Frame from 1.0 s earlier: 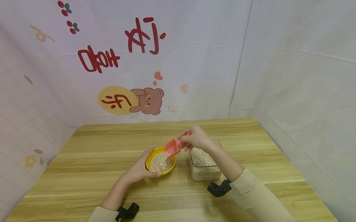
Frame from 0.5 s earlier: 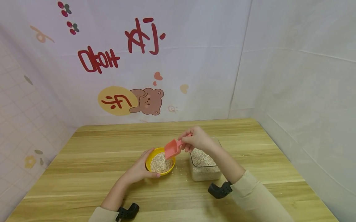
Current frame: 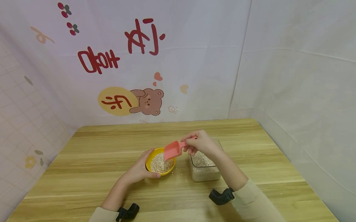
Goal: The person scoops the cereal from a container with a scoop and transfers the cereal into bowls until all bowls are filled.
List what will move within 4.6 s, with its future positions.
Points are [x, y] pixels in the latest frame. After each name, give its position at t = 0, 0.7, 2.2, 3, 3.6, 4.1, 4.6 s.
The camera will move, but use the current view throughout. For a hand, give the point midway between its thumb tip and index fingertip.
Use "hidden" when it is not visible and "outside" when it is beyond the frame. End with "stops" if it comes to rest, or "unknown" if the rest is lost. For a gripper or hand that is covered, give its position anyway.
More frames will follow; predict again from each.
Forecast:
pink plastic scoop: [174, 149] [180, 147] [203, 140] [215, 142] [214, 145] [214, 147] [211, 148]
left hand: [157, 162] [158, 160] [171, 154] [185, 154] [192, 154] unknown
right hand: [183, 143] [194, 143] [218, 139] [228, 139] [227, 142] [226, 144] [222, 146]

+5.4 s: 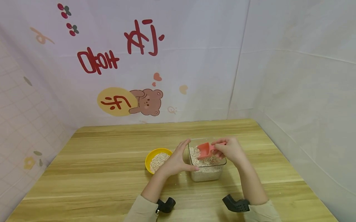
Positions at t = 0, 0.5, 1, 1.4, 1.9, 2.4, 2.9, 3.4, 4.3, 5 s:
pink plastic scoop: [206, 150] [202, 150] [201, 150] [200, 149] [201, 149] [203, 149] [204, 147] [204, 146] [196, 145] [188, 147]
right hand: [214, 147] [207, 147] [205, 145] [209, 144] [212, 145] [216, 144] [217, 143] [218, 142] [210, 142] [202, 144]

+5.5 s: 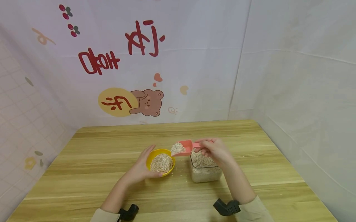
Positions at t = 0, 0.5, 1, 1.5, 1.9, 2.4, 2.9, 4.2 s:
pink plastic scoop: [184, 148] [180, 148] [177, 148] [174, 149] [174, 149] [174, 148] [174, 148] [184, 147]
right hand: [197, 144] [192, 144] [188, 142] [183, 143] [179, 142] [180, 141] [181, 141] [198, 143]

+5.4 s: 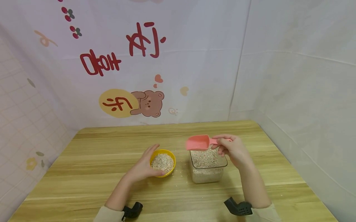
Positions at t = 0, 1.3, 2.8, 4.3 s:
pink plastic scoop: [200, 142] [215, 145] [211, 151] [202, 154]
left hand: [163, 159] [186, 156] [197, 154] unknown
right hand: [214, 141] [227, 142] [220, 147] [205, 149]

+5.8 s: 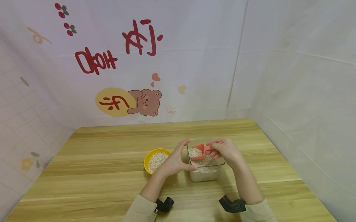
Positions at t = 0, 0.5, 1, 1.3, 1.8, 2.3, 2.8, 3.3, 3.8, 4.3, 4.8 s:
pink plastic scoop: [199, 152] [199, 150] [201, 149] [201, 149] [204, 147] [205, 145] [203, 145] [201, 145] [196, 145] [190, 147] [184, 149]
right hand: [209, 146] [210, 144] [213, 144] [214, 144] [217, 143] [218, 142] [217, 141] [214, 142] [210, 142] [203, 144] [198, 146]

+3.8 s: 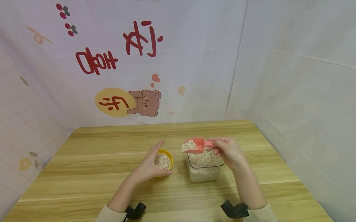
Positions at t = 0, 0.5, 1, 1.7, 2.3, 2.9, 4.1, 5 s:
pink plastic scoop: [196, 146] [189, 147] [184, 149] [179, 149] [175, 149] [172, 151] [172, 147] [171, 151]
left hand: [169, 157] [160, 159] unknown
right hand: [209, 143] [203, 145] [197, 146] [192, 146] [187, 144] [182, 145] [177, 140] [180, 144]

